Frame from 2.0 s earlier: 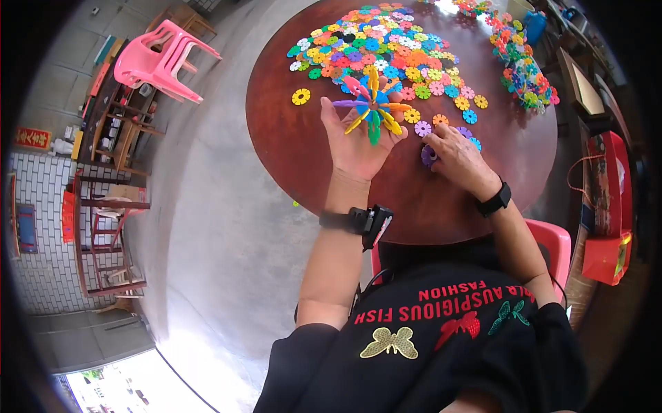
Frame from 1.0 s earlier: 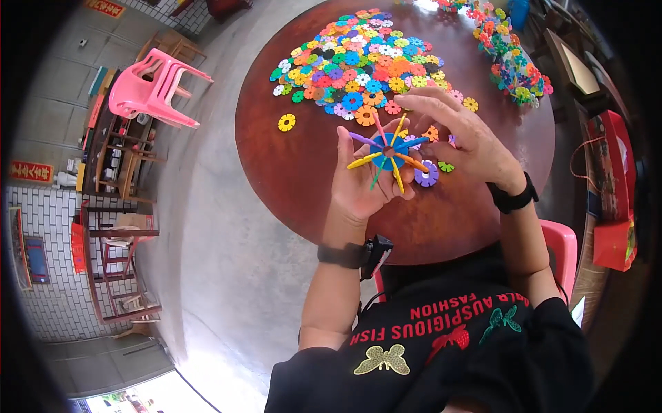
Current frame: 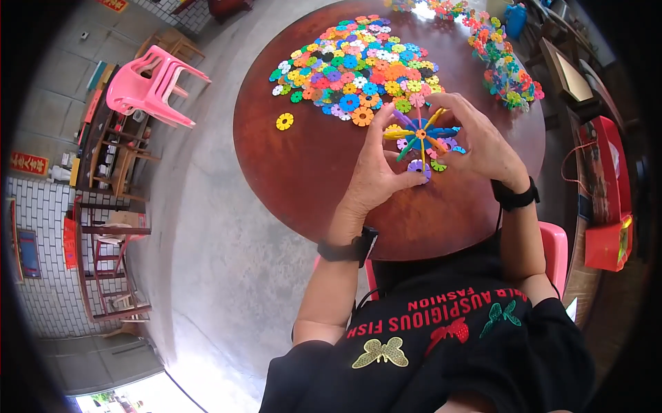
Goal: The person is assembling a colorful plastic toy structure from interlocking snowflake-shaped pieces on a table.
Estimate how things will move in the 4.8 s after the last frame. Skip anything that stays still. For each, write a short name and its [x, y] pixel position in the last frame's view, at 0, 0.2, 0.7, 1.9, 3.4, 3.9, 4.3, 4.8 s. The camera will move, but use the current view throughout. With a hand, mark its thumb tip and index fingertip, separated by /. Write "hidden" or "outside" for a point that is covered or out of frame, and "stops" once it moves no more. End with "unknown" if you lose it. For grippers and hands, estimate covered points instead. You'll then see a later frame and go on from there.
multicolored snowflake toy assembly: [420, 134] [418, 139] [412, 138] [406, 143] [354, 121] [378, 126] [397, 121] [388, 137]
large yellow snowflake piece: [423, 157] [422, 162] [413, 157] [397, 151] [357, 145] [392, 149] [395, 147] [398, 145]
left hand: [426, 176]/[393, 109] [422, 169]/[387, 108] [428, 173]/[386, 103] [391, 149]/[380, 105] [351, 132]/[335, 99] [388, 136]/[356, 100] [380, 135]/[383, 113] [385, 136]/[392, 132]
right hand: [441, 155]/[430, 100] [443, 159]/[426, 103] [431, 158]/[421, 98] [429, 138]/[427, 129] [441, 151]/[441, 135] [397, 152]/[410, 143] [429, 127]/[431, 121] [407, 144]/[410, 141]

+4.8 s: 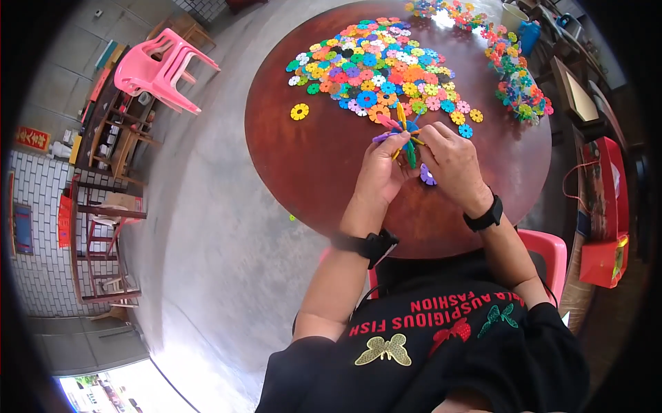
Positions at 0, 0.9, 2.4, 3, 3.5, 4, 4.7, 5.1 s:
multicolored snowflake toy assembly: [404, 134] [357, 113] [385, 122] [407, 131] [404, 133] [412, 139] [375, 122] [358, 129]
large yellow snowflake piece: [418, 141] [402, 166] stops
large pink snowflake piece: [449, 151] [449, 151] [456, 149] [432, 136] [433, 141] [426, 142] [393, 140] [372, 149]
left hand: [402, 134]/[408, 130] [353, 116]/[357, 114] [367, 116]/[379, 117] [394, 125]/[391, 121] [393, 123]/[390, 124] [406, 133]/[398, 129] [333, 115]/[369, 94] [302, 119]/[350, 88]
right hand: [423, 142]/[427, 140] [457, 142]/[451, 130] [457, 148]/[459, 139] [439, 141]/[447, 139] [438, 146]/[445, 142] [431, 148]/[436, 140] [447, 129]/[451, 118] [475, 156]/[466, 127]

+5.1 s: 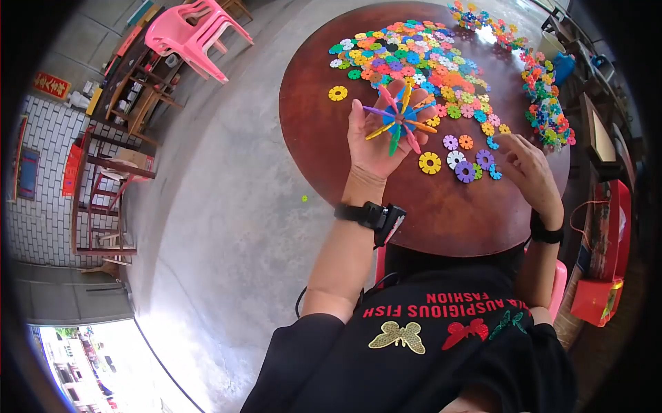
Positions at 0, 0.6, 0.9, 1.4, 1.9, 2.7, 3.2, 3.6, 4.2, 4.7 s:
multicolored snowflake toy assembly: [399, 119] [440, 128] [463, 127] [463, 131] [464, 132] [396, 96] [403, 105] [417, 116] [442, 129] [447, 135]
large pink snowflake piece: [412, 139] [452, 146] [473, 147] [473, 150] [475, 151] [410, 112] [407, 124] [418, 138] [440, 153] [456, 164]
large purple snowflake piece: [464, 171] [464, 171] [464, 171] [464, 171] [464, 171] [464, 171] [473, 171] [475, 174] [479, 129] [483, 134]
left hand: [348, 99]/[397, 79] [399, 99]/[433, 94] [463, 165]/[430, 89] [467, 178]/[439, 91] [467, 176]/[435, 90] [379, 97]/[394, 95] [382, 100]/[405, 101] [403, 111]/[423, 102] [435, 129]/[443, 104] [452, 149]/[451, 111]
right hand: [500, 167]/[497, 138] [457, 161]/[473, 110] [479, 159]/[491, 110] [480, 164]/[490, 111] [480, 165]/[491, 112] [474, 170]/[464, 140] [477, 181]/[474, 158] [478, 173]/[486, 165] [485, 135]/[486, 118] [486, 138]/[490, 125]

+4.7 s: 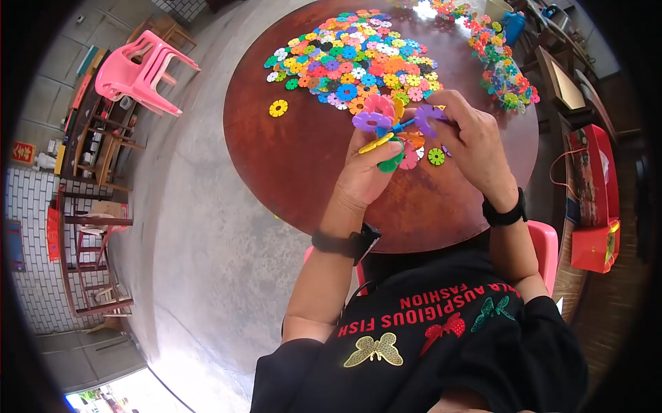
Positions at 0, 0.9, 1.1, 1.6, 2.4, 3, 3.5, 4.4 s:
multicolored snowflake toy assembly: [392, 129] [396, 151] [394, 148] [404, 144] [294, 111] [308, 106] [345, 112] [353, 115]
large pink snowflake piece: [408, 157] [411, 180] [411, 178] [421, 174] [319, 121] [333, 121] [369, 125] [378, 121]
large purple snowflake piece: [429, 120] [431, 145] [423, 143] [427, 134] [302, 88] [319, 84] [361, 86] [366, 87]
large orange snowflake piece: [358, 105] [358, 105] [358, 105] [358, 105] [358, 105] [377, 121] [407, 128] [407, 122]
left hand: [399, 143]/[392, 102] [410, 171]/[399, 118] [412, 168]/[400, 119] [421, 165]/[404, 109] [290, 115]/[283, 97] [309, 113]/[315, 86] [356, 123]/[349, 96] [371, 129]/[348, 105]
right hand: [436, 122]/[438, 107] [439, 143]/[436, 129] [432, 140]/[427, 123] [436, 132]/[427, 95] [365, 107]/[357, 94] [384, 124]/[379, 109] [408, 111]/[405, 98] [415, 120]/[408, 105]

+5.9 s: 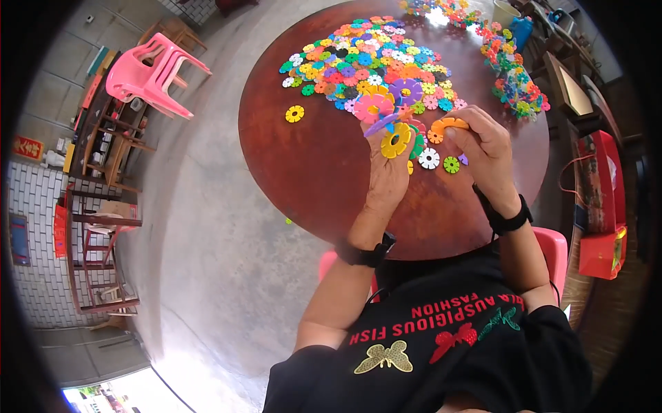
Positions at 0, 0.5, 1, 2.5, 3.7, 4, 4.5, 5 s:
multicolored snowflake toy assembly: [393, 118] [393, 129] [399, 125] [417, 143] [346, 117] [364, 133] [381, 139] [409, 153]
large pink snowflake piece: [417, 128] [417, 127] [423, 121] [423, 119] [334, 98] [360, 110] [381, 113] [414, 128]
large purple snowflake piece: [404, 93] [402, 97] [399, 91] [410, 138] [323, 114] [341, 127] [361, 129] [400, 147]
large orange snowflake piece: [447, 129] [436, 148] [449, 138] [455, 125] [357, 90] [381, 110] [404, 120] [436, 143]
large white snowflake piece: [428, 158] [428, 158] [428, 158] [428, 158] [428, 158] [429, 161] [431, 149] [432, 115]
left hand: [410, 135]/[397, 121] [412, 151]/[396, 121] [417, 145]/[403, 115] [398, 141]/[411, 108] [308, 122]/[336, 90] [313, 126]/[355, 91] [332, 123]/[381, 97] [380, 134]/[414, 111]
right hand: [447, 134]/[447, 122] [437, 154]/[434, 138] [452, 144]/[451, 132] [466, 131]/[459, 108] [435, 142]/[438, 134] [431, 168]/[435, 148] [438, 150]/[437, 138] [448, 113]/[449, 109]

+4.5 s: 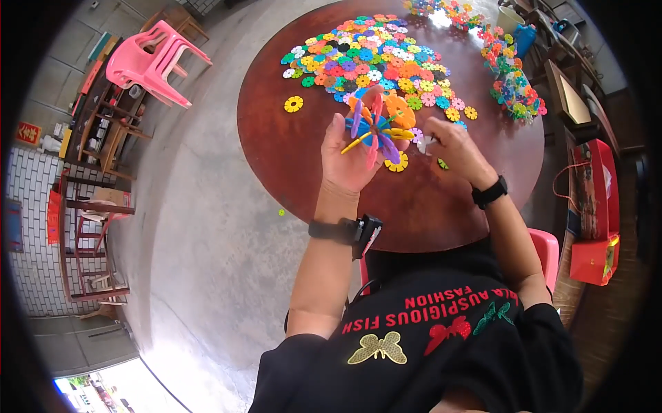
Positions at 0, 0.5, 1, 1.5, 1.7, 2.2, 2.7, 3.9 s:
multicolored snowflake toy assembly: [375, 129] [402, 144] [404, 146] [409, 153] [409, 155] [401, 135] [407, 137] [409, 147]
large pink snowflake piece: [376, 104] [409, 120] [413, 125] [418, 128] [417, 130] [405, 111] [414, 120] [425, 132]
large purple snowflake piece: [357, 119] [394, 137] [396, 139] [403, 154] [402, 156] [379, 117] [393, 119] [401, 144]
large orange snowflake piece: [399, 112] [430, 135] [433, 143] [438, 147] [438, 149] [429, 126] [435, 130] [443, 148]
large white snowflake piece: [425, 144] [428, 106] [433, 116] [438, 114] [440, 115] [444, 105] [430, 101] [447, 113]
left hand: [329, 111]/[378, 89] [375, 123]/[410, 104] [376, 120]/[416, 111] [390, 144]/[415, 111] [390, 148]/[416, 112] [351, 109]/[405, 101] [359, 112]/[408, 106] [362, 115]/[412, 110]
right hand: [432, 145]/[432, 133] [442, 106]/[444, 102] [444, 114]/[445, 106] [449, 114]/[447, 109] [449, 114]/[448, 109] [455, 109]/[456, 99] [442, 94]/[443, 90] [458, 116]/[460, 107]

